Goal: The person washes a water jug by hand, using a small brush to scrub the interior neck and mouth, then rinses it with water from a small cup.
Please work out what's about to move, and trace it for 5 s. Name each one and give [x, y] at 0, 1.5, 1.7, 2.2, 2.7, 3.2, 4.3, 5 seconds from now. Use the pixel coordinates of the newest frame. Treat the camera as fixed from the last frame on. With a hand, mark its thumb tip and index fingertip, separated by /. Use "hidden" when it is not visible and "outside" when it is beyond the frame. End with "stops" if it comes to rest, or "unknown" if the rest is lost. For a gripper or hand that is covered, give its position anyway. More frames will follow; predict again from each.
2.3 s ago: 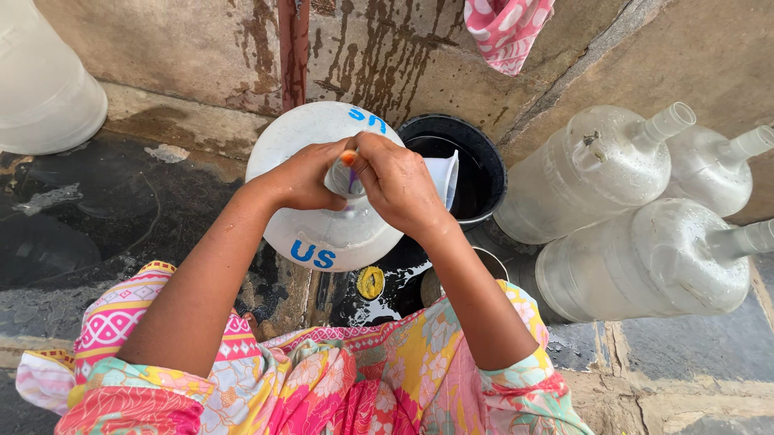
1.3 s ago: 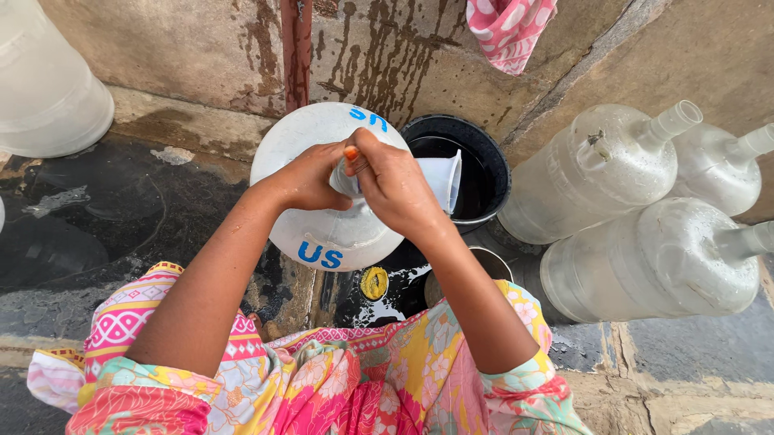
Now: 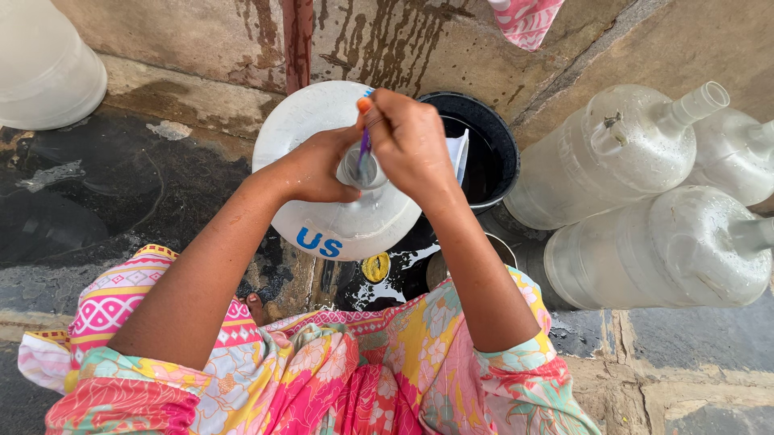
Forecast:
purple toothbrush: [364, 145] [382, 149] [375, 144] [374, 145] [378, 145] [385, 145] [367, 157] [378, 150]
left hand: [354, 197]/[369, 135] [351, 196]/[378, 137] [351, 194]/[379, 132] [349, 187]/[380, 120] [349, 185]/[383, 122] [349, 185]/[382, 131] [355, 194]/[374, 158] [346, 196]/[386, 144]
right hand: [367, 105]/[369, 121] [405, 114]/[400, 125] [393, 112]/[386, 113] [382, 114]/[380, 118] [381, 111]/[383, 120] [389, 115]/[389, 118] [369, 133]/[367, 133] [392, 108]/[383, 133]

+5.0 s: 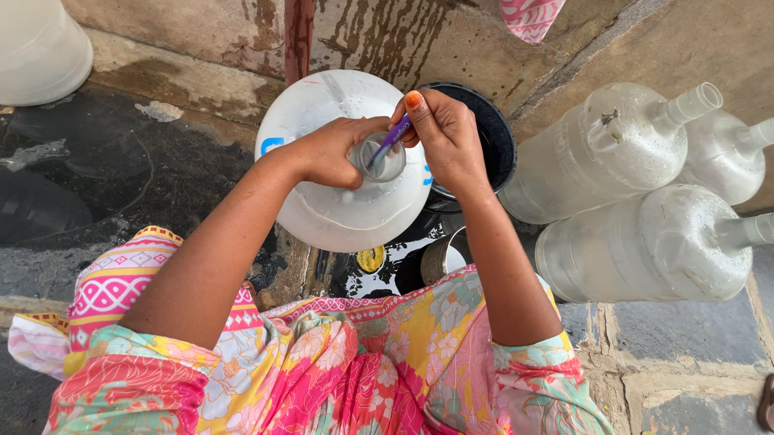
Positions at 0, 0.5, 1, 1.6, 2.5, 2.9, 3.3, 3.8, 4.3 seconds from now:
translucent water jug with blue US lettering: [343, 162] [355, 165] [339, 159] [327, 155] [329, 160] stops
purple toothbrush: [392, 137] [395, 143] [394, 134] [366, 144] [382, 134] [384, 134] [398, 131] [409, 133] [411, 138]
left hand: [354, 184]/[396, 133] [383, 192]/[396, 126] [372, 190]/[385, 124] [354, 183]/[375, 117] [343, 173]/[375, 128] [343, 170]/[374, 123] [343, 172]/[374, 128] [342, 175]/[377, 132] [344, 184]/[381, 132]
right hand: [409, 95]/[397, 120] [388, 105]/[394, 124] [415, 89]/[402, 115] [375, 125]/[370, 121] [392, 99]/[390, 106] [391, 100]/[394, 105] [418, 111]/[418, 112] [433, 110]/[431, 114] [425, 110]/[426, 115]

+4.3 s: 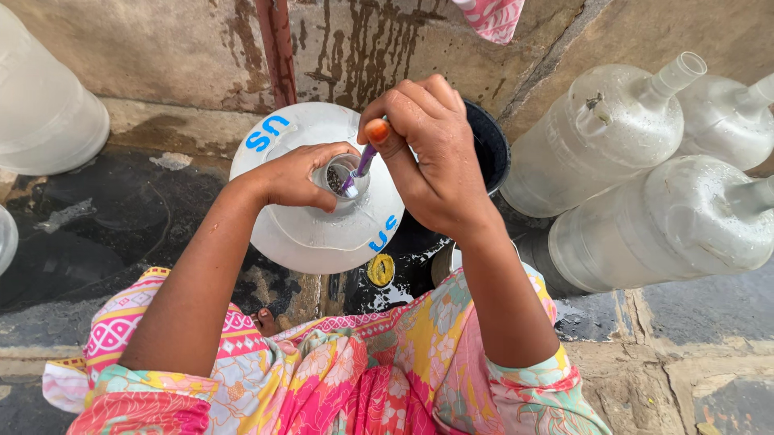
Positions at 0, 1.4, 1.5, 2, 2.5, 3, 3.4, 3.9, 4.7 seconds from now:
translucent water jug with blue US lettering: [317, 188] [318, 191] [317, 190] [329, 199] [331, 190] [313, 190] [326, 197] [330, 189] [335, 186]
purple toothbrush: [364, 162] [346, 165] [347, 161] [355, 190] [347, 178] [358, 161] [358, 188] [362, 181] [368, 170]
left hand: [328, 209]/[359, 154] [328, 219]/[368, 163] [328, 219]/[367, 159] [337, 231]/[362, 190] [371, 213]/[363, 159] [345, 211]/[354, 152] [345, 231]/[361, 179] [373, 208]/[361, 161] [356, 221]/[361, 142]
right hand: [372, 134]/[375, 138] [355, 131]/[358, 147] [360, 130]/[360, 145] [349, 165]/[355, 174] [351, 170]/[351, 166] [373, 131]/[363, 148] [355, 167]/[354, 167] [358, 166]/[356, 160] [368, 145]/[371, 152]

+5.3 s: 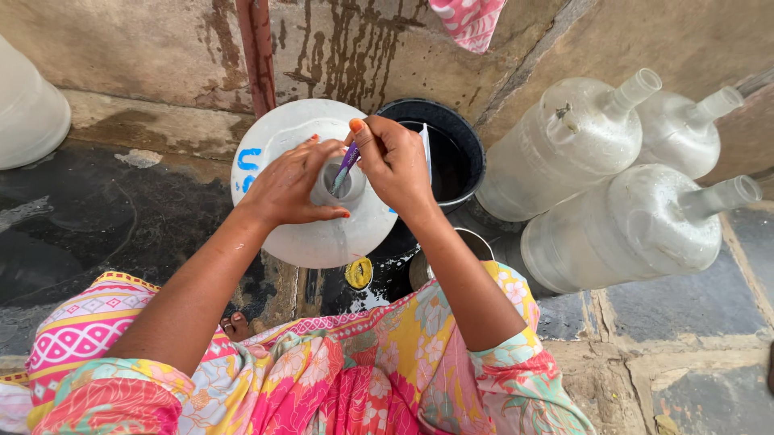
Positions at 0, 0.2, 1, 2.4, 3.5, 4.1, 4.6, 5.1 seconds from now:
translucent water jug with blue US lettering: [316, 184] [312, 176] [299, 188] [312, 180] [303, 180] [313, 180] [298, 185] [306, 179]
purple toothbrush: [348, 160] [348, 152] [341, 177] hidden [337, 163] [333, 163] [338, 169] hidden
left hand: [347, 217]/[339, 140] [358, 203]/[322, 126] [315, 222]/[337, 157] [341, 211]/[344, 150] [328, 209]/[334, 148] [357, 200]/[328, 140] [326, 215]/[340, 154] [342, 209]/[336, 145]
right hand: [356, 126]/[354, 141] [358, 121]/[351, 139] [343, 149]/[343, 157] [338, 170]/[341, 160] [344, 137]/[340, 150] [332, 141]/[334, 145] [341, 149]/[337, 157] [329, 177]/[327, 164]

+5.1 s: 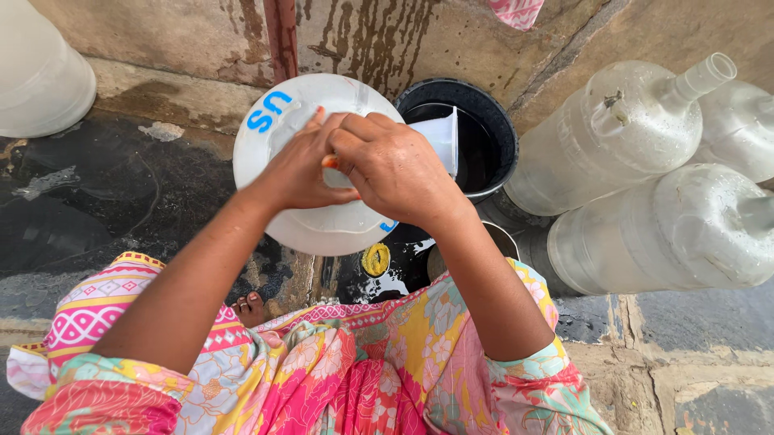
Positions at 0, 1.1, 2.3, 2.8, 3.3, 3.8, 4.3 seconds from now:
translucent water jug with blue US lettering: [322, 166] [317, 162] [321, 168] [311, 176] [313, 174] [309, 183] [326, 168]
purple toothbrush: hidden [364, 135] [374, 147] [363, 163] [357, 176] [359, 166] [367, 169]
left hand: [358, 199]/[356, 130] [355, 187]/[347, 130] [362, 209]/[361, 132] [335, 209]/[362, 153] [356, 210]/[362, 145] [335, 214]/[356, 154] [352, 201]/[361, 139]
right hand: [344, 167]/[343, 154] [382, 104]/[368, 120] [400, 112]/[381, 133] [375, 131]/[367, 154] [358, 157]/[358, 152] [369, 133]/[364, 151] [367, 156]/[374, 154]

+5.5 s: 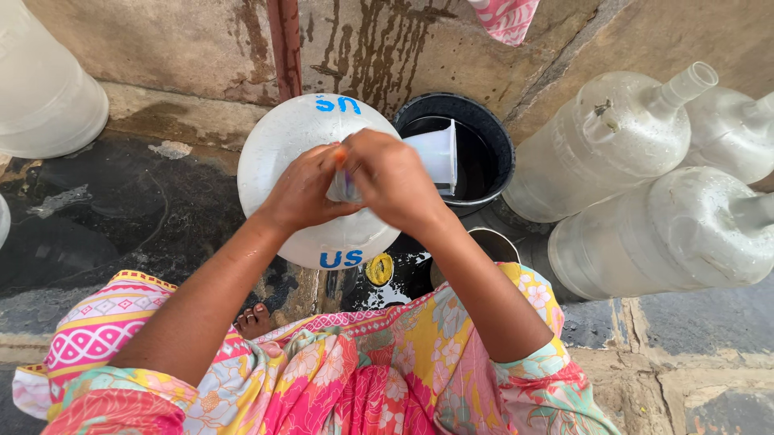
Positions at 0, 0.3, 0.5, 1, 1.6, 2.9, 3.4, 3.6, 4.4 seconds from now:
purple toothbrush: [350, 179] [362, 172] [360, 190] [365, 167] [380, 161] [369, 151] [351, 148] [350, 143] [343, 158]
left hand: [362, 203]/[352, 143] [344, 222]/[359, 168] [339, 228]/[359, 180] [343, 217]/[369, 158] [342, 216]/[366, 165] [370, 215]/[333, 123] [370, 200]/[327, 121] [369, 195]/[324, 122] [361, 215]/[318, 141]
right hand: [352, 162]/[348, 159] [370, 135]/[368, 156] [359, 166]/[368, 171] [371, 132]/[370, 145] [402, 122]/[397, 134] [381, 129]/[381, 132] [358, 133]/[360, 133] [353, 117]/[361, 124] [347, 130]/[346, 129]

